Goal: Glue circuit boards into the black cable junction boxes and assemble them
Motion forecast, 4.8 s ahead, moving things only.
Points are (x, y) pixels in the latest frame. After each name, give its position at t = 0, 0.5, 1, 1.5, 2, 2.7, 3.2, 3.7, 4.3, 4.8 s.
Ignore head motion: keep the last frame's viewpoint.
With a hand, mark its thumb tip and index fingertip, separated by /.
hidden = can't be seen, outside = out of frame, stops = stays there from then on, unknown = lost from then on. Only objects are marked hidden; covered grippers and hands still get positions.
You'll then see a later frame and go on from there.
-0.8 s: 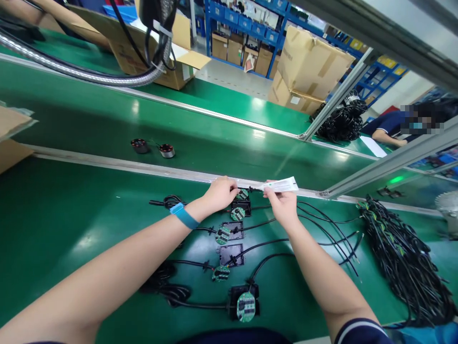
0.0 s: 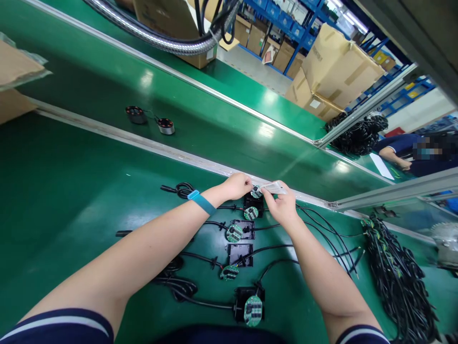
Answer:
white glue tube: (275, 188) (280, 191) (273, 188) (271, 188) (274, 192) (287, 228) (277, 224) (277, 225) (266, 214) (271, 217)
left hand: (252, 187)/(249, 193) (252, 187)/(249, 192) (252, 186)/(248, 192) (252, 186)/(248, 192) (251, 186)/(248, 192) (246, 204)/(245, 203) (244, 209)/(243, 212) stops
right hand: (265, 189)/(263, 192) (270, 190)/(268, 195) (263, 189)/(261, 192) (261, 189)/(259, 192) (265, 192)/(263, 197) (274, 225)/(272, 222) (266, 220)/(262, 219) (267, 222)/(262, 222) (256, 213)/(252, 214) (261, 215)/(257, 217)

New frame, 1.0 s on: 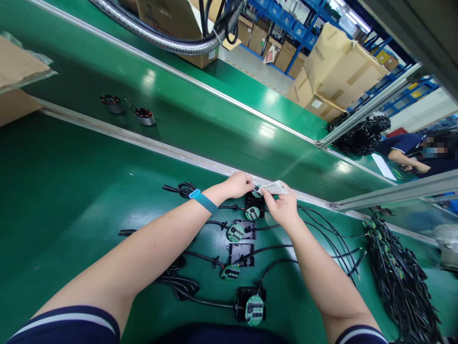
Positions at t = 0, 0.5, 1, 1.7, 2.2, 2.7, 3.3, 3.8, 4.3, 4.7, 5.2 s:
white glue tube: (275, 188) (273, 188) (276, 192) (294, 234) (282, 231) (281, 231) (269, 220) (274, 222) (288, 235) (272, 257) (241, 243)
left hand: (254, 186)/(250, 192) (253, 186)/(249, 192) (253, 187)/(250, 192) (248, 204)/(246, 203) (245, 209)/(245, 212) (245, 208)/(244, 212) (246, 209)/(245, 213) (245, 209)/(244, 213) (245, 204)/(245, 208) (233, 218)/(234, 217) (223, 230)/(224, 228)
right hand: (265, 189)/(263, 192) (263, 189)/(261, 192) (267, 192)/(265, 197) (276, 225)/(274, 223) (268, 220)/(264, 220) (269, 223)/(264, 222) (258, 213)/(254, 214) (263, 215)/(259, 217) (275, 223)/(272, 222) (260, 241)/(255, 241) (236, 235)/(239, 244)

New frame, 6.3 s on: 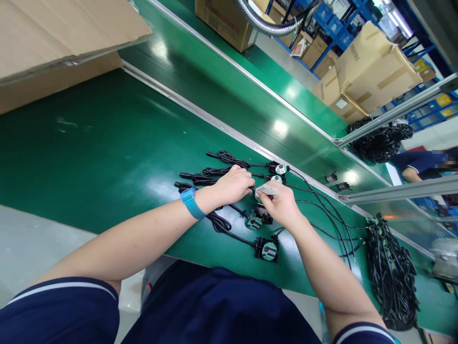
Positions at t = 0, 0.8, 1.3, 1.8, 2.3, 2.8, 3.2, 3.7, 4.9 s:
white glue tube: (268, 190) (280, 198) (287, 248) (279, 256) (282, 263) (271, 261) (277, 261) (281, 260) (302, 287)
left hand: (251, 190)/(248, 190) (252, 190)/(250, 190) (243, 221)/(247, 218) (246, 219)/(247, 217) (246, 220)/(248, 216) (246, 219)/(248, 216) (247, 219)/(248, 216) (247, 220)/(248, 216) (246, 243)/(245, 242)
right hand: (260, 190)/(258, 197) (271, 196)/(268, 202) (274, 239)/(271, 234) (268, 243)/(264, 235) (269, 248)/(267, 241) (261, 247)/(257, 239) (264, 247)/(263, 239) (269, 247)/(266, 238) (286, 270)/(283, 264)

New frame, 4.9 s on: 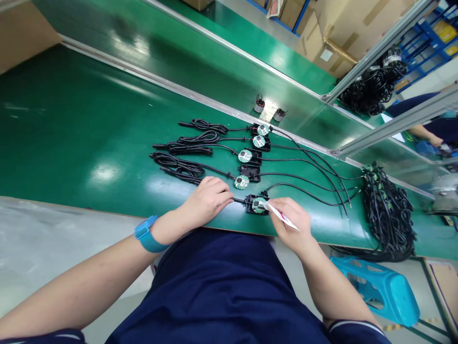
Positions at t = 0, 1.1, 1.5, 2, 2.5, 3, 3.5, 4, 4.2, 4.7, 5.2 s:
white glue tube: (281, 216) (285, 224) (285, 227) (277, 226) (366, 170) (329, 158) (336, 162) stops
round green circuit board with black cables: (260, 204) (260, 204) (260, 205) (261, 203) (269, 202) (267, 199) (269, 199) (269, 200) (271, 202) (279, 204) (277, 204)
left hand: (233, 199)/(233, 200) (232, 199)/(233, 200) (233, 199)/(233, 200) (233, 199)/(232, 200) (231, 200)/(233, 197) (220, 194)/(242, 189) (228, 193)/(236, 193) (236, 202)/(238, 195) (242, 201)/(240, 201) (251, 203)/(248, 203) (261, 205)/(248, 204)
right hand: (273, 214)/(267, 207) (276, 220)/(269, 212) (273, 221)/(269, 214) (267, 223)/(260, 213) (356, 168)/(357, 161) (331, 161)/(324, 154) (338, 163)/(334, 158) (326, 172)/(323, 168) (279, 197)/(269, 191) (286, 214)/(284, 221) (275, 222)/(273, 230)

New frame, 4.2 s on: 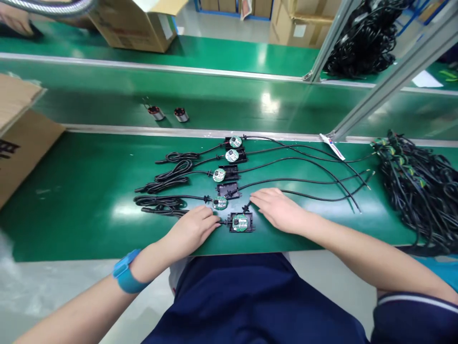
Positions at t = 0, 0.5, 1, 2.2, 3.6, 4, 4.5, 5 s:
black plastic junction box half: (241, 223) (241, 223) (241, 223) (240, 223) (238, 228) stops
left hand: (219, 224)/(221, 223) (219, 228)/(219, 228) (238, 225)/(224, 227) (236, 223)/(229, 217) (229, 236)/(225, 222) (230, 232)/(225, 237) (226, 235)/(221, 242) (233, 234)/(222, 238)
right hand: (259, 210)/(249, 205) (262, 232)/(265, 239) (256, 241)/(257, 248) (257, 225)/(251, 224) (248, 230)/(256, 229) (248, 228)/(250, 224) stops

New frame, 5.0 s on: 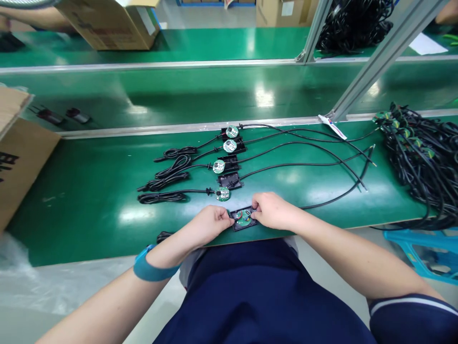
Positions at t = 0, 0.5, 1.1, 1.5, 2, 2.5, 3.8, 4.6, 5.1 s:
round green circuit board with black cables: (223, 194) (223, 194) (223, 194) (223, 194) (223, 194) (223, 194) (223, 194) (221, 179) (229, 183)
left hand: (238, 221)/(227, 227) (232, 224)/(228, 225) (234, 224)/(230, 226) (235, 223)/(229, 228) (246, 231)/(240, 215) (241, 224)/(240, 212) (228, 230)/(232, 212) (209, 181)/(212, 182) (221, 184)/(219, 186)
right hand: (253, 215)/(253, 212) (244, 222)/(252, 210) (243, 220)/(251, 207) (248, 220)/(248, 213) (250, 216)/(251, 213) (248, 212)/(248, 217) (246, 221)/(242, 206) (243, 180)/(241, 187) (246, 191)/(247, 197)

